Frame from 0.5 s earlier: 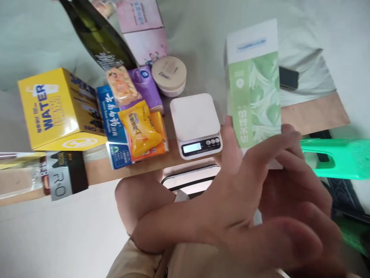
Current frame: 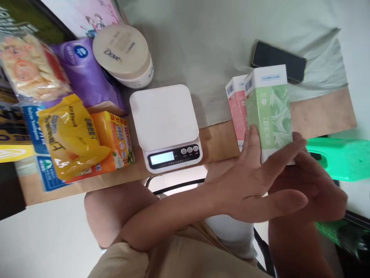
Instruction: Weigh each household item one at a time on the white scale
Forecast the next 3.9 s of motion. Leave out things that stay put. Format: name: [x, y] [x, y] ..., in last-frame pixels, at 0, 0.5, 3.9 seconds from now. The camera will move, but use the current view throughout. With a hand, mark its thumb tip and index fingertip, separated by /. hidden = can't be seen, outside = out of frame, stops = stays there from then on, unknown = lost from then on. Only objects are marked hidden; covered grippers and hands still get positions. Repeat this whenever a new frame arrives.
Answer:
green and white toothpaste box: [269, 114] [260, 109] hidden
left hand: [315, 197]/[303, 136] [265, 151]/[252, 119] unknown
right hand: [305, 175]/[285, 150] [291, 151]/[290, 133] [71, 190]/[74, 140]

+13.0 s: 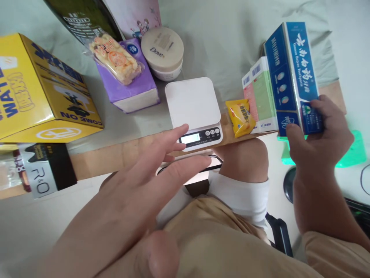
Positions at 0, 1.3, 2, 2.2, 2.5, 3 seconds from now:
clear-wrapped pastry snack: [114, 59] [95, 52] [256, 110] [263, 106] [260, 107] [258, 109]
left hand: [166, 261]/[208, 157] [59, 72]/[103, 64] [275, 155]/[258, 118] [279, 143]/[258, 114] [271, 140]/[254, 115] [273, 140]/[249, 119]
right hand: [285, 121]/[304, 103] [110, 96]/[101, 74] [243, 138]/[252, 121] [244, 143]/[254, 116] [235, 146]/[251, 120] [238, 147]/[255, 118]

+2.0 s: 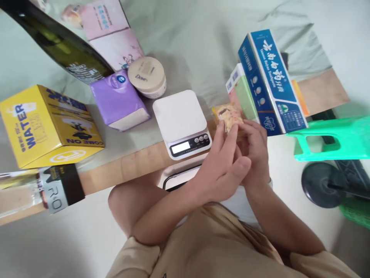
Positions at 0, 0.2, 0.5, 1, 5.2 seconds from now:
clear-wrapped pastry snack: [230, 117] [237, 112] [236, 113] [235, 115] [225, 116]
left hand: [247, 159]/[238, 122] [252, 147]/[241, 117] [248, 143]/[239, 119] [250, 143]/[236, 122] [116, 78]/[138, 76]
right hand: [228, 143]/[234, 126] [229, 148]/[237, 120] [224, 151]/[235, 124] [227, 151]/[238, 122] [140, 95]/[147, 56]

